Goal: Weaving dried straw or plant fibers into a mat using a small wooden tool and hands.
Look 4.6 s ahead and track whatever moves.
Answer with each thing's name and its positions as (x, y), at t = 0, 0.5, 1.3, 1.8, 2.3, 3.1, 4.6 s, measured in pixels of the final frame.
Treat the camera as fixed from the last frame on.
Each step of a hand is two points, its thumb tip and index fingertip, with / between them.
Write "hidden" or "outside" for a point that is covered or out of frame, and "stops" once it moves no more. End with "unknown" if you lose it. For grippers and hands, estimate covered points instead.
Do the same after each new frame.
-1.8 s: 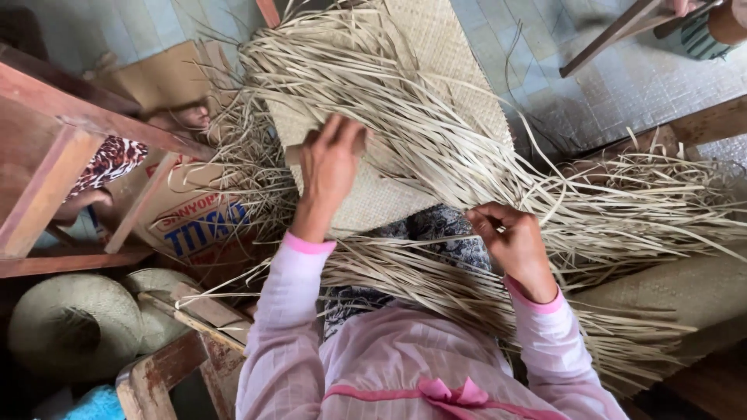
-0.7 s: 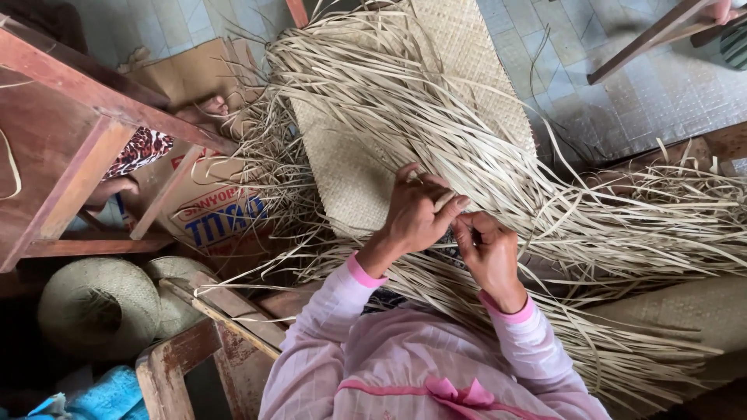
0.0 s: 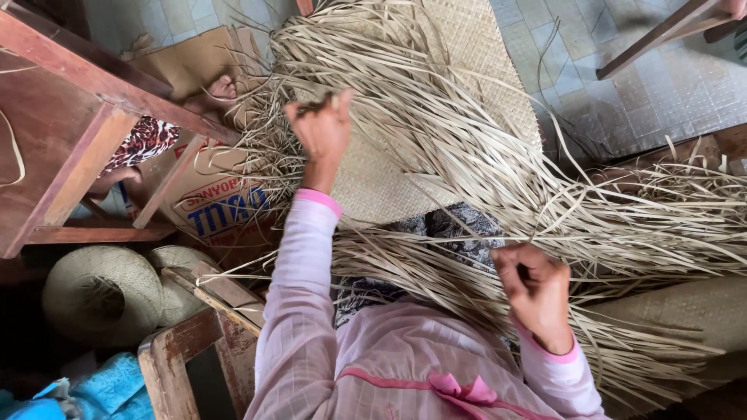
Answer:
small flat wooden scraper: (333, 103) (448, 178) (474, 191) (373, 119) (463, 199) (493, 165) hidden
single dried straw strip: (423, 194) (454, 206) (439, 185) (442, 208) (472, 220) (494, 186) (498, 182)
left hand: (353, 92)/(337, 103) (472, 180)/(448, 192) (496, 197)/(473, 200) (392, 111)/(378, 126) (483, 196)/(468, 198) (513, 157)/(490, 164) (468, 104)/(454, 118)
right hand: (491, 252)/(489, 256) (462, 214)/(461, 218) (471, 223)/(469, 228) (506, 269)/(500, 277) (480, 229)/(477, 223) (494, 193)/(491, 197) (524, 197)/(516, 202)

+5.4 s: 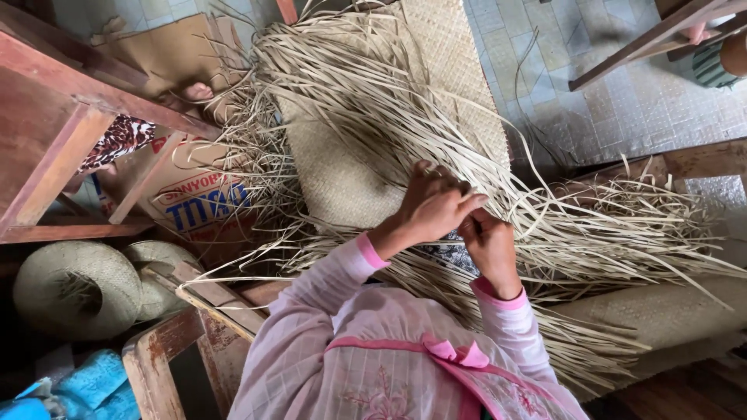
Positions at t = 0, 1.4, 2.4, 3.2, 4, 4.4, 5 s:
small flat wooden scraper: (469, 195) (461, 183) (446, 171) (448, 184) (464, 191) (415, 153) (403, 158)
single dried straw strip: (469, 211) (457, 206) (425, 185) (454, 207) (464, 207) (442, 207) (451, 210)
left hand: (487, 199)/(462, 202) (477, 179)/(461, 185) (467, 167)/(446, 180) (473, 183)/(448, 192) (487, 195)/(467, 197) (438, 146)/(421, 165) (422, 150)/(410, 162)
right hand: (463, 217)/(459, 225) (459, 213)/(452, 219) (466, 232)/(462, 249) (459, 215)/(455, 226) (468, 219)/(466, 232) (473, 246)/(472, 268) (471, 223)/(464, 228)

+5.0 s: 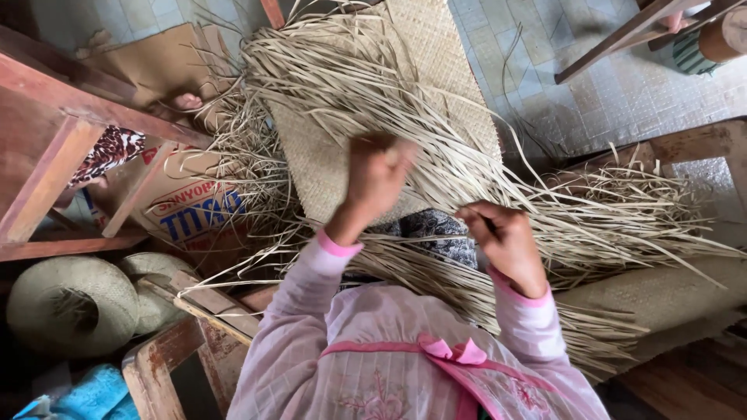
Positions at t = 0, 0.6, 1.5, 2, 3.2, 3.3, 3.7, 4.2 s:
small flat wooden scraper: (393, 154) (365, 132) (369, 144) (417, 184) (409, 165) (377, 148) (363, 145) (372, 149)
single dried straw strip: (444, 202) (441, 196) (426, 206) (438, 215) (415, 193) (420, 203) (437, 210) (426, 198)
left hand: (412, 145)/(401, 158) (390, 129)/(372, 133) (389, 136)/(376, 164) (429, 177)/(427, 182) (430, 159)/(416, 170) (400, 143)/(388, 154) (379, 147)/(367, 156) (400, 147)/(382, 153)
right hand: (465, 213)/(458, 219) (471, 218)/(465, 220) (489, 250)/(487, 263) (453, 223)/(445, 226) (453, 232)/(448, 244) (464, 241)/(459, 254) (465, 230)/(459, 232) (468, 225)/(462, 226)

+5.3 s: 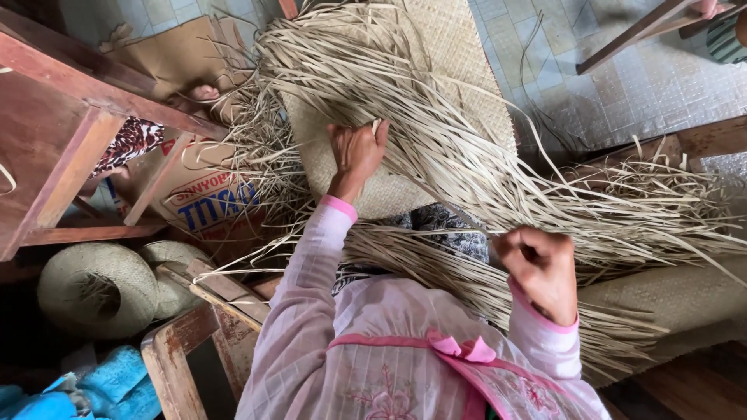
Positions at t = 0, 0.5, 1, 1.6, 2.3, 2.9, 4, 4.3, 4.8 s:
small flat wooden scraper: (376, 126) hidden hidden (426, 300) (418, 173) (378, 157) (435, 139) (364, 79) (340, 65)
single dried straw strip: hidden hidden (514, 138) (522, 176) (542, 203) (495, 124) (428, 180) (403, 178) (449, 145)
left hand: (388, 129)/(376, 142) (461, 207)/(456, 208) (468, 175)/(468, 179) (465, 250)/(458, 275) (433, 158)/(429, 184) (390, 151)/(385, 160) (446, 144)/(427, 160) (381, 82)/(366, 104) (353, 73)/(347, 93)
right hand: (496, 243)/(494, 255) (480, 206)/(481, 203) (464, 204)/(468, 190) (491, 176)/(486, 182) (486, 198)/(484, 205) (491, 179)/(485, 186) (441, 199)/(440, 207) (448, 238)/(447, 244) (485, 223)/(481, 231)

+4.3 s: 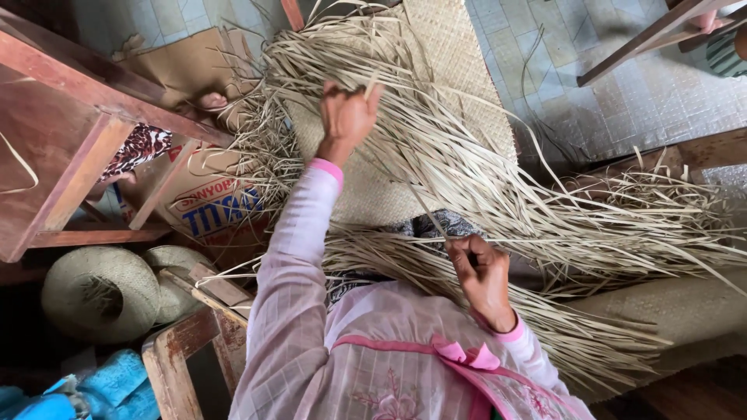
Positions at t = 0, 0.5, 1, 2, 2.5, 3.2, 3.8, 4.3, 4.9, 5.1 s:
small flat wooden scraper: (370, 86) (347, 72) (366, 138) (433, 155) (338, 98) (473, 204) (475, 209) (466, 197) (358, 98) (342, 79)
single dried straw strip: (407, 184) (454, 152) (446, 172) (384, 166) (435, 184) (367, 170) (402, 184) (404, 182) (400, 192) (401, 185)
left hand: (388, 89)/(372, 111) (359, 80)/(354, 100) (400, 142)/(389, 151) (445, 158)/(431, 168) (353, 94)/(352, 119) (478, 211)/(456, 223) (482, 223)/(455, 214) (481, 207)/(452, 208) (380, 102)/(360, 121) (348, 79)/(339, 109)
right hand: (451, 245)/(450, 251) (489, 231)/(485, 238) (478, 202)/(473, 212) (446, 233)/(448, 248) (490, 234)/(478, 259) (443, 236)/(444, 240) (443, 228)/(443, 235) (440, 225)/(442, 238) (448, 252)/(450, 264) (463, 262)/(462, 266)

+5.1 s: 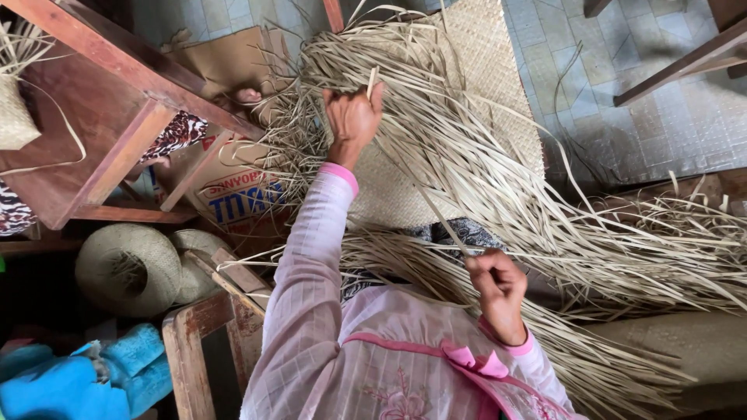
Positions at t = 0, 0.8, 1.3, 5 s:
small flat wooden scraper: (371, 84) (476, 234) (420, 241) (311, 61)
single dried straw strip: (420, 189) (564, 182) (522, 255) (486, 257)
left hand: (377, 84)/(365, 113) (475, 235)/(467, 236) (412, 237)/(415, 238) (318, 71)/(322, 65)
right hand: (476, 267)/(474, 272) (536, 212)/(528, 210) (634, 223)/(633, 223) (611, 294)/(615, 281)

